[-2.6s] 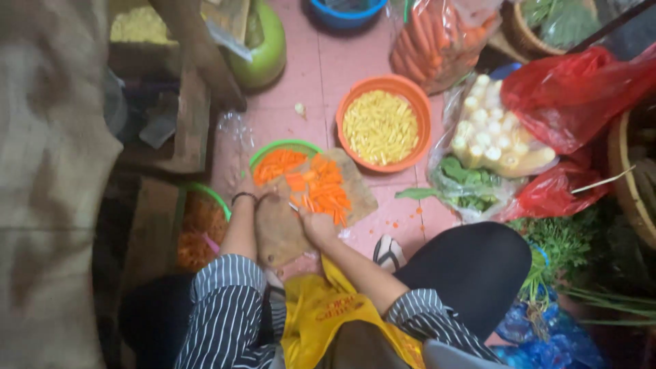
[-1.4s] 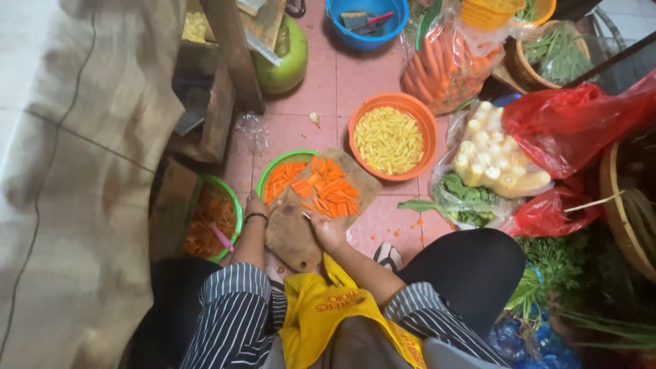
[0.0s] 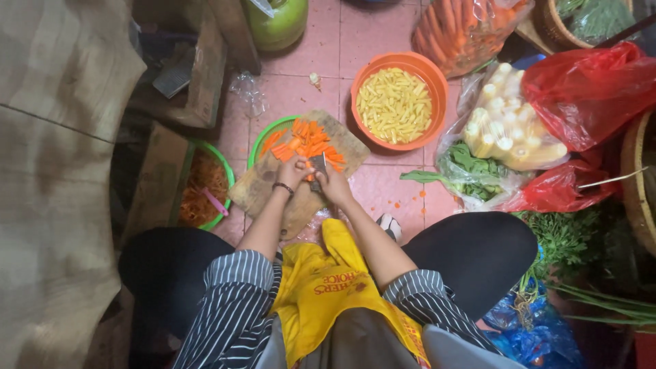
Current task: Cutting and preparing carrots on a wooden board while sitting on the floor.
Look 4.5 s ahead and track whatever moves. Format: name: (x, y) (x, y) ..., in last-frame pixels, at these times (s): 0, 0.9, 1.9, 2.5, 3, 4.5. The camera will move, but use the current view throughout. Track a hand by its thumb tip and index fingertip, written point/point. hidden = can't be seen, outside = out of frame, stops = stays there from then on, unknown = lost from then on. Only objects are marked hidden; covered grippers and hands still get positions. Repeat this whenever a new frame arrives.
metal crinkle cutter: (320, 164) (314, 167) (310, 170) (309, 171) (305, 174) (304, 172)
carrot chunk: (309, 170) (306, 172) (292, 180) (301, 179) (302, 179) (302, 172)
left hand: (313, 170)/(307, 162) (306, 168)/(304, 162) (286, 168)/(284, 169) (301, 184)/(296, 176) (303, 183)/(298, 177) (299, 175)/(300, 173)
right hand: (318, 174)/(321, 165) (315, 176)/(323, 172) (309, 175)/(317, 175) (312, 178)/(318, 175) (308, 183)/(313, 179) (311, 180)/(313, 177)

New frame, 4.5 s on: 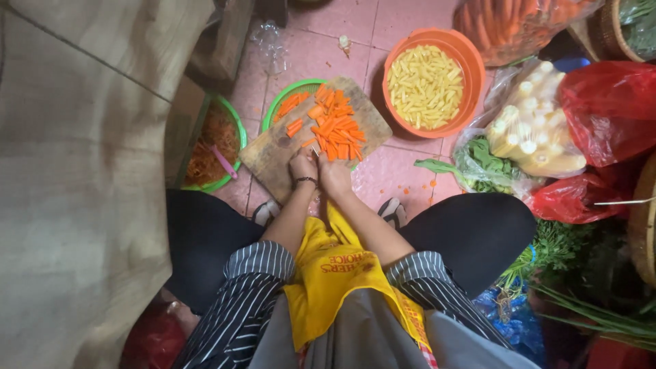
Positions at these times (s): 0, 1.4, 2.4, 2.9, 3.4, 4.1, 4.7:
metal crinkle cutter: (317, 155) (326, 140) (322, 145) stops
carrot chunk: (294, 127) (314, 146) (311, 150) stops
left hand: (309, 155)/(309, 154) (315, 161)/(306, 141) (305, 141)/(306, 137) (304, 147)/(298, 136) (310, 153)/(310, 152) (307, 154)/(310, 151) (305, 152)/(306, 148)
right hand: (322, 164)/(325, 161) (321, 151)/(329, 145) (320, 154)/(327, 149) (322, 152)/(330, 149) (318, 154)/(322, 153) (318, 155)/(322, 151) (317, 152)/(323, 143)

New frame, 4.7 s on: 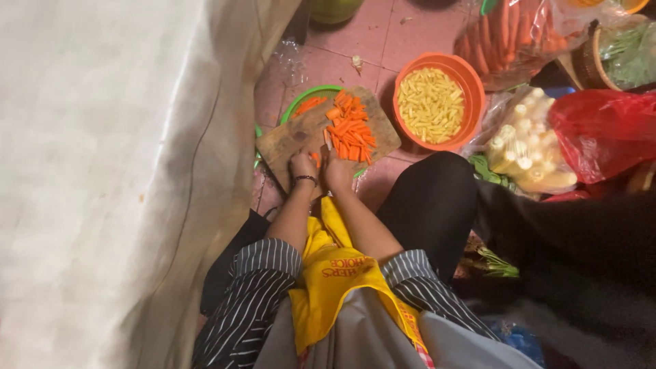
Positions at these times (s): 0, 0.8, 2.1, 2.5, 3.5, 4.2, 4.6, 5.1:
wooden cutting board: (328, 145) (328, 145) (328, 145) (328, 145) (334, 156) (333, 145) stops
metal crinkle cutter: (326, 151) (317, 154) (322, 154) (321, 154) (330, 162) (336, 158) (340, 159) (341, 148)
left hand: (311, 157)/(312, 154) (311, 156)/(313, 157) (311, 154)/(312, 156) (313, 157)/(314, 157) (297, 135)/(273, 104) (297, 142)/(278, 134) (314, 125)/(316, 116) (318, 160)/(315, 153)
right hand: (325, 157)/(331, 149) (320, 160)/(324, 157) (322, 161)/(329, 161) (326, 163)/(328, 165) (331, 167)/(338, 166) (344, 165)/(345, 166) (349, 167)/(348, 163) (339, 153)/(346, 156)

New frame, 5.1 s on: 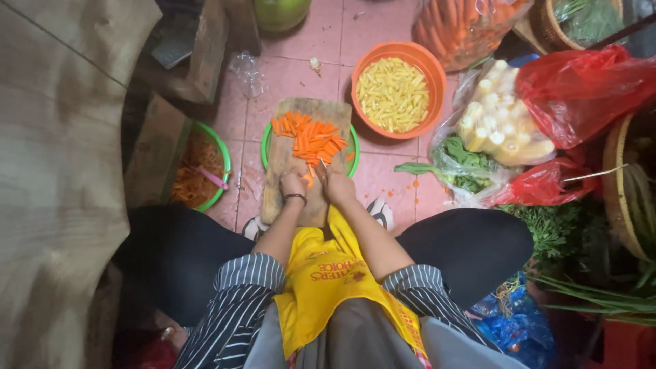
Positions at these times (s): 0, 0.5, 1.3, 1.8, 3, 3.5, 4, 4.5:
metal crinkle cutter: (322, 168) (312, 170) (316, 173) (315, 173) (319, 172) (310, 174) stops
left hand: (305, 182)/(301, 176) (307, 178)/(306, 173) (309, 182)/(309, 177) (310, 181)/(309, 176) (308, 187)/(302, 175) (306, 186)/(261, 164) stops
right hand: (320, 174)/(329, 175) (318, 177)/(320, 175) (318, 180)/(319, 174) (319, 182)/(321, 179) (320, 181)/(327, 180) (314, 183)/(317, 180) (310, 183)/(311, 174) (310, 181)/(316, 178)

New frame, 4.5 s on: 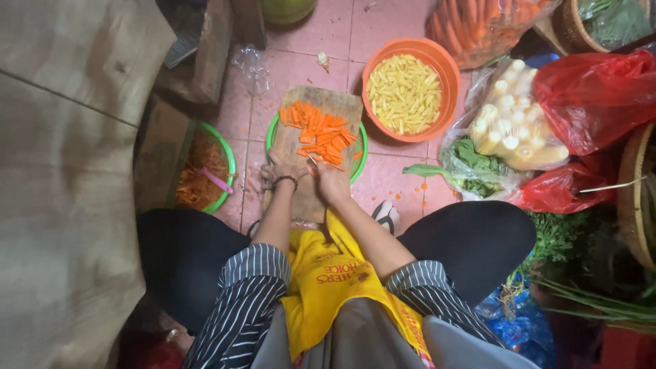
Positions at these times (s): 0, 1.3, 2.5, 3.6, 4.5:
wooden cutting board: (312, 155) (312, 155) (312, 155) (312, 155) (313, 173)
metal crinkle cutter: (313, 163) (317, 165) (312, 161) (313, 162) (342, 188)
pile of cut carrot sticks: (321, 131) (321, 131) (321, 131) (321, 131) (321, 148)
left hand: (311, 171)/(267, 149) (301, 146)/(297, 133) (312, 169)/(265, 151) (309, 171)/(269, 150) (293, 176)/(264, 166)
right hand: (315, 166)/(322, 163) (318, 175)/(326, 171) (319, 165)/(324, 172) (320, 169)/(324, 168) (346, 184)/(342, 181)

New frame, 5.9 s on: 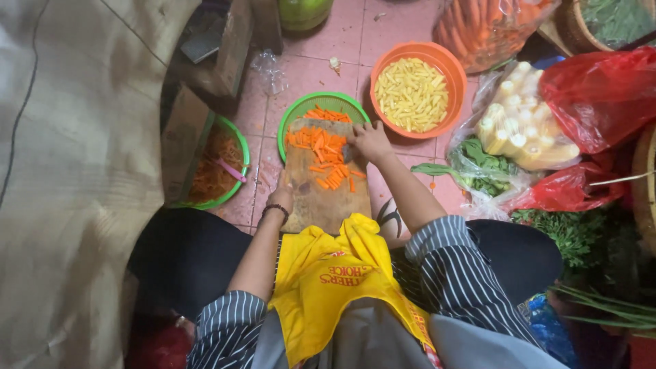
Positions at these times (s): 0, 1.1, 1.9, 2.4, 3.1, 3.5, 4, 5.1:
wooden cutting board: (326, 177) (324, 177) (322, 180) (318, 183) (279, 136) (279, 142) (276, 144) (273, 148)
metal crinkle cutter: (351, 152) (324, 157) (314, 135) (324, 135) (383, 147) (380, 146) (384, 150) (337, 134)
pile of cut carrot sticks: (325, 153) (316, 128) (314, 107) (335, 106) stops
left hand: (290, 185)/(281, 170) (288, 184)/(276, 170) (289, 191)/(276, 176) (280, 194)/(268, 177) (235, 162)/(222, 139) (235, 160)/(224, 139) (234, 160)/(223, 140) (235, 163)/(228, 156)
right hand: (357, 144)/(351, 142) (336, 157)/(331, 154) (328, 137)/(324, 126) (331, 131)/(330, 126) (388, 147)/(386, 145) (386, 146)/(388, 145) (390, 150)/(392, 150) (341, 125)/(349, 136)

